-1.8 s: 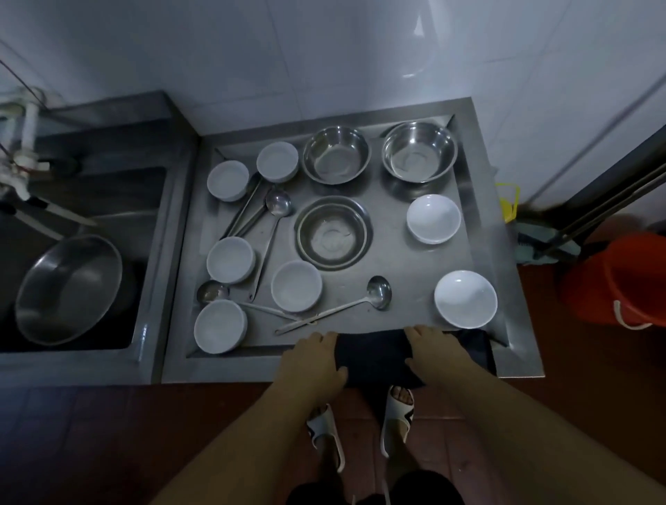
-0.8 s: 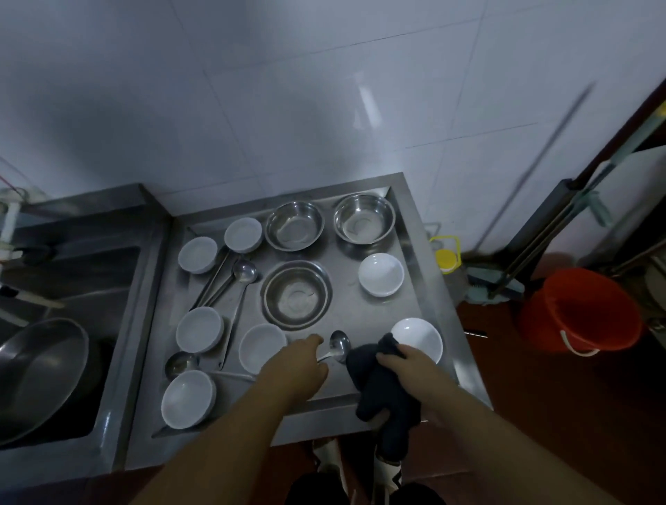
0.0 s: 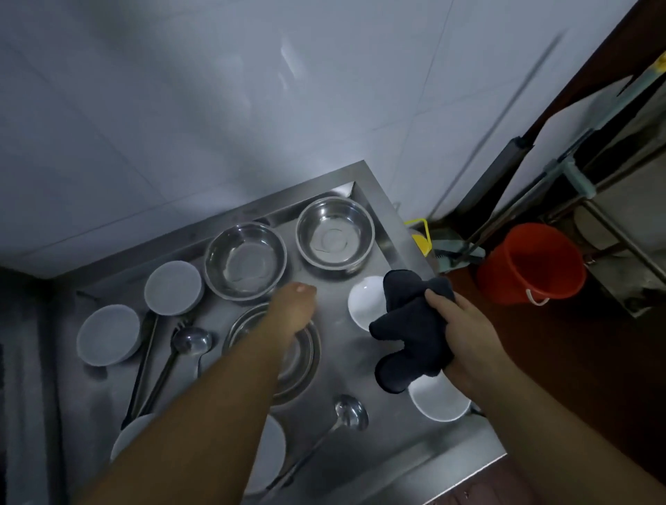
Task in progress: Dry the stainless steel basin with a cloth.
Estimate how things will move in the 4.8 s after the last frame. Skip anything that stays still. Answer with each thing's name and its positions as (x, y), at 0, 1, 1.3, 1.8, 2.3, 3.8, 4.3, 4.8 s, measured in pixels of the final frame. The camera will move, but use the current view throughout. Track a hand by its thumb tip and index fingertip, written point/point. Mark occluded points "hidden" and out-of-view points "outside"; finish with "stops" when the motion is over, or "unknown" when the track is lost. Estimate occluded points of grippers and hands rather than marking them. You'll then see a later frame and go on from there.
dark blue cloth: (414, 328) (416, 336) (427, 365) outside (345, 470) outside (289, 374) (293, 431)
stainless steel basin: (335, 234) (324, 263) (304, 301) (328, 400) (274, 488) (308, 495) outside outside
left hand: (310, 291)/(312, 294) (307, 282)/(307, 282) (287, 327)/(293, 324) (304, 460)/(343, 428) outside outside/(159, 486) outside outside
right hand: (427, 294)/(416, 295) (431, 297)/(423, 283) (435, 317)/(421, 295) (401, 497)/outside (324, 407)/(316, 375) outside/(142, 474) (297, 372)/(287, 297) (320, 429)/(300, 371)

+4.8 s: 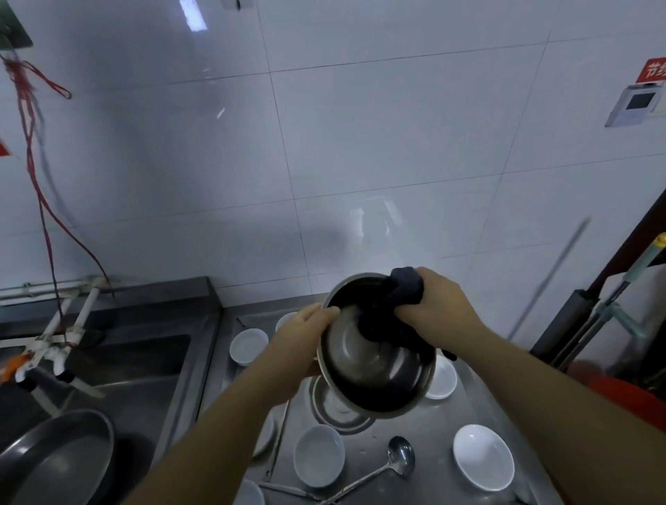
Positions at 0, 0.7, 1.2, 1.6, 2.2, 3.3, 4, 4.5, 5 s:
dark blue cloth: (391, 310) (393, 329) (399, 344) (398, 360) (434, 324) (412, 291) (359, 335) (338, 311) (384, 324)
stainless steel basin: (375, 346) (372, 346) (374, 342) (379, 324) (368, 353) (369, 332) (336, 286) (341, 375) (342, 316)
left hand: (339, 312)/(348, 319) (333, 309)/(345, 317) (329, 319)/(350, 318) (367, 350)/(342, 307) (357, 361)/(353, 370) (320, 278)/(345, 290) (313, 285)/(336, 285) (330, 317)/(354, 316) (325, 301)/(349, 303)
right hand: (401, 310)/(398, 289) (405, 333)/(406, 326) (406, 339)/(412, 332) (407, 356)/(412, 351) (437, 312)/(433, 310) (413, 258)/(400, 264) (373, 306)/(358, 311) (327, 307)/(329, 294) (380, 305)/(379, 300)

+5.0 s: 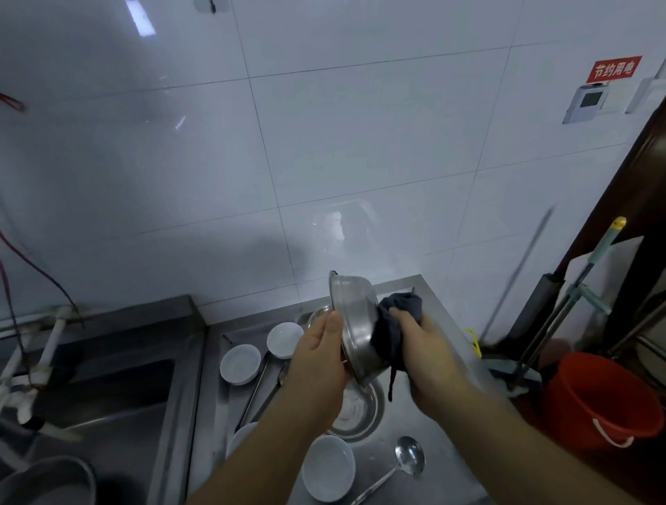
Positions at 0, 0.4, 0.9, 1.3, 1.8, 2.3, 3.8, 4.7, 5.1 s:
dark blue cloth: (393, 328) (445, 314) (518, 325) (524, 339) (478, 326) (448, 317) (406, 325) (435, 320) (369, 328)
stainless steel basin: (358, 325) (413, 321) (453, 316) (460, 324) (429, 316) (407, 313) stops
stainless steel basin: (318, 318) (318, 318) (318, 318) (318, 318) (318, 318) (318, 318) (335, 330) (366, 348) (382, 345)
left hand: (334, 311)/(359, 310) (426, 331)/(438, 344) (497, 348)/(481, 347) (489, 338)/(476, 317) (405, 331)/(401, 330) (388, 325)/(385, 325) (340, 351)/(344, 353) (357, 358)/(363, 359) (357, 343)/(355, 319)
right hand: (389, 309)/(385, 304) (441, 291)/(433, 296) (498, 317)/(502, 315) (509, 331)/(512, 331) (464, 314)/(469, 319) (437, 315)/(442, 319) (395, 321)/(403, 317) (428, 312)/(425, 298) (375, 347)/(355, 323)

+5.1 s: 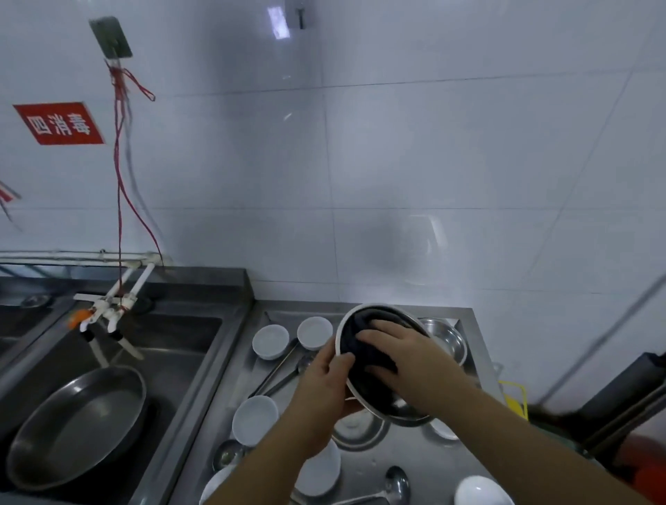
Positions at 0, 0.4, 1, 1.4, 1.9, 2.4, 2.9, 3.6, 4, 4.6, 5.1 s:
dark blue cloth: (368, 344) (330, 339) (298, 343) (308, 371) (307, 336) (308, 388) (314, 338) (323, 364) (325, 368) (317, 380) (274, 340)
stainless steel basin: (383, 364) (325, 326) (318, 358) (307, 327) (314, 345) (316, 328) (313, 348) (319, 333) (320, 327) (273, 341) (276, 389)
left hand: (350, 353)/(357, 330) (293, 318)/(290, 288) (283, 335)/(298, 313) (270, 307)/(288, 294) (279, 320)/(294, 303) (278, 313)/(291, 290) (277, 324)/(292, 303) (295, 362)/(313, 331) (272, 343)/(288, 360) (248, 317)/(262, 317) (265, 332)/(285, 330)
right hand: (369, 363)/(357, 335) (339, 326)/(341, 324) (302, 328)/(292, 316) (299, 348)/(306, 354) (314, 343)/(307, 312) (300, 358)/(304, 363) (324, 332)/(324, 316) (334, 307)/(307, 331) (336, 320)/(319, 333) (318, 346)/(322, 340) (262, 352)/(268, 324)

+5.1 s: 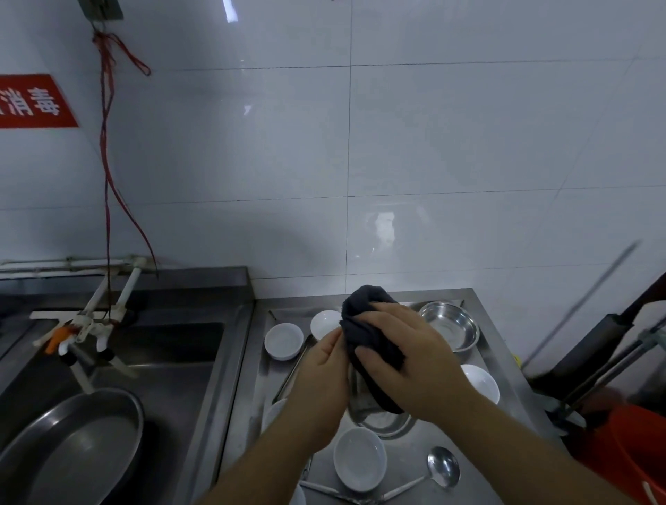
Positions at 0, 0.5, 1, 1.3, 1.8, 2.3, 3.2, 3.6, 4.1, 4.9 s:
dark blue cloth: (368, 333) (404, 306) (372, 357) (372, 352) (371, 319) (405, 338) (413, 353) (428, 365) (479, 388) (513, 325)
stainless steel basin: (364, 385) (368, 352) (347, 292) (348, 291) (373, 385) (374, 330) (359, 327) (370, 331) (417, 348) (465, 316)
left hand: (346, 326)/(372, 321) (325, 313)/(348, 323) (311, 279)/(336, 285) (333, 296)/(352, 284) (356, 315)/(380, 316) (352, 308)/(381, 306) (393, 350)/(396, 354) (408, 364)/(409, 346) (366, 346)/(375, 346) (432, 320)/(435, 318)
right hand: (360, 347)/(354, 316) (411, 276)/(392, 282) (384, 327)/(372, 339) (369, 332)/(375, 330) (357, 315)/(357, 302) (409, 307)/(398, 307) (396, 317)/(403, 319) (414, 342)/(424, 335) (466, 358)/(465, 356) (501, 318)/(509, 316)

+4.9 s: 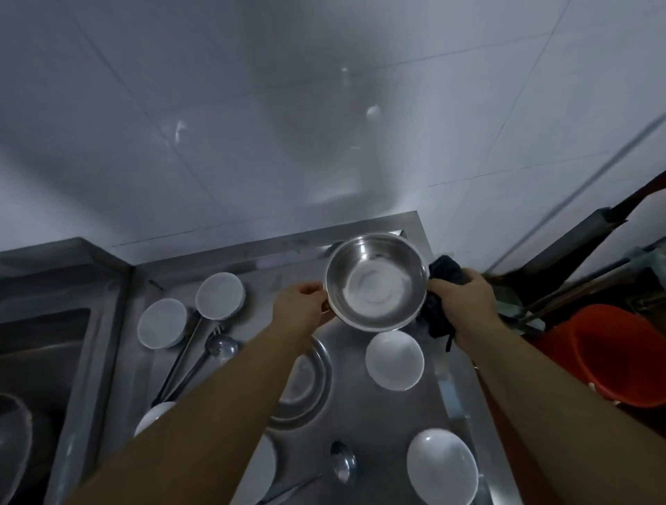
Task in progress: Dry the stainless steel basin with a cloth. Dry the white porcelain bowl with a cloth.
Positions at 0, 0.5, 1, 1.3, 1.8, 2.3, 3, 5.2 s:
dark blue cloth: (439, 296) (424, 278) (425, 285) (436, 309) (433, 366) (357, 370) (88, 480) hidden
white porcelain bowl: (394, 360) (394, 360) (394, 360) (394, 360) (388, 368) (293, 361) outside outside
left hand: (328, 297)/(332, 293) (335, 286)/(339, 278) (333, 287)/(331, 278) (355, 326)/(355, 326) (370, 369)/(371, 374) (280, 379)/(284, 370) outside/(98, 432) outside/(56, 495)
right hand: (424, 287)/(438, 280) (415, 277)/(428, 276) (417, 284)/(430, 281) (426, 306)/(444, 306) (437, 343)/(434, 344) (379, 339)/(353, 333) (90, 454)/(93, 412) unknown

